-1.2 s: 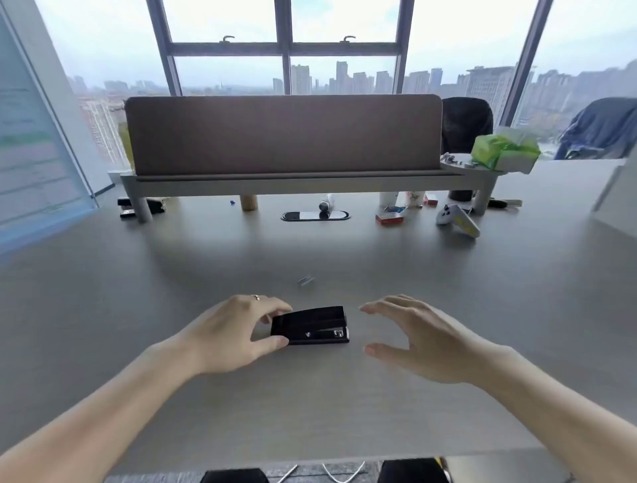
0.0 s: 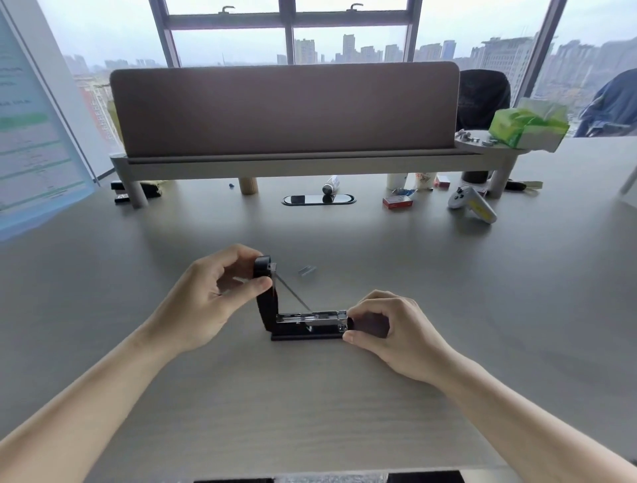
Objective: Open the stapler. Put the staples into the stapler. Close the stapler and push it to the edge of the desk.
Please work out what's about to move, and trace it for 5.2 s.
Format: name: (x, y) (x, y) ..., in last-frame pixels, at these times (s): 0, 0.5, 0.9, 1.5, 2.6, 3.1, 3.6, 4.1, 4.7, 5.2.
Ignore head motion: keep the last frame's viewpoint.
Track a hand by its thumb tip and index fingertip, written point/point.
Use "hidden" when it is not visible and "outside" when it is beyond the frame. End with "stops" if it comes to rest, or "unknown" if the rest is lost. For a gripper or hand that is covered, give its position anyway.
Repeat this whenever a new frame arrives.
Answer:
black stapler: (299, 319) (281, 325) (282, 326) (296, 327) (296, 327) (296, 327) (296, 327) (301, 325) (292, 323) (317, 318)
silver strip of staples: (308, 271) (308, 271) (308, 271) (308, 265) (327, 292) (323, 312) (329, 315) hidden hidden hidden
left hand: (270, 281)/(269, 274) (229, 340)/(216, 320) (246, 327)/(239, 309) (308, 273)/(304, 265) (321, 294)/(313, 291) (314, 316)/(312, 314) (320, 318)/(323, 313) (316, 326)/(311, 320) (250, 327)/(263, 306) (330, 320)/(324, 312)
right hand: (345, 335)/(346, 324) (346, 336)/(348, 325) (345, 337)/(346, 320) (374, 306)/(371, 289) (333, 291)/(343, 291) (345, 320)/(348, 319) (344, 320)/(345, 318) (345, 323)/(352, 315) (339, 337)/(343, 301) (342, 337)/(345, 291)

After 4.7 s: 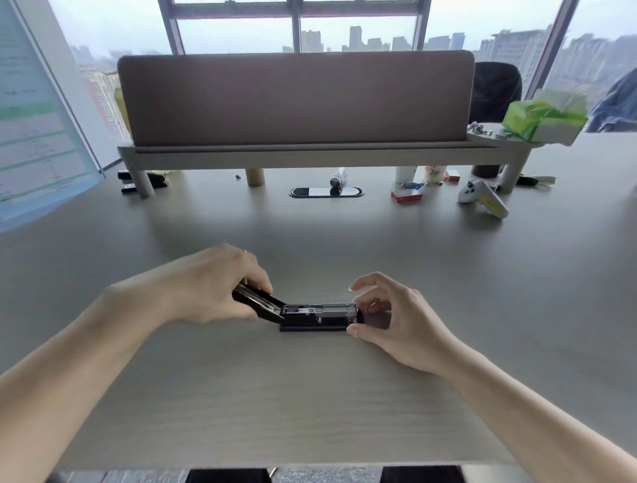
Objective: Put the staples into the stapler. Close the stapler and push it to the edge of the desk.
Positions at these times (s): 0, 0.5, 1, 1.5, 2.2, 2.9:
black stapler: (302, 315) (327, 311) (339, 312) (324, 312) (309, 216) (313, 197)
left hand: (259, 318)/(272, 297) (340, 312)/(333, 304) (344, 276)/(317, 309) (308, 327)/(295, 309) (299, 228)/(289, 217) (307, 205)/(296, 196)
right hand: (348, 330)/(352, 294) (351, 330)/(355, 284) (350, 329)/(354, 275) (364, 337)/(361, 280) (350, 286)/(340, 249) (351, 285)/(338, 244)

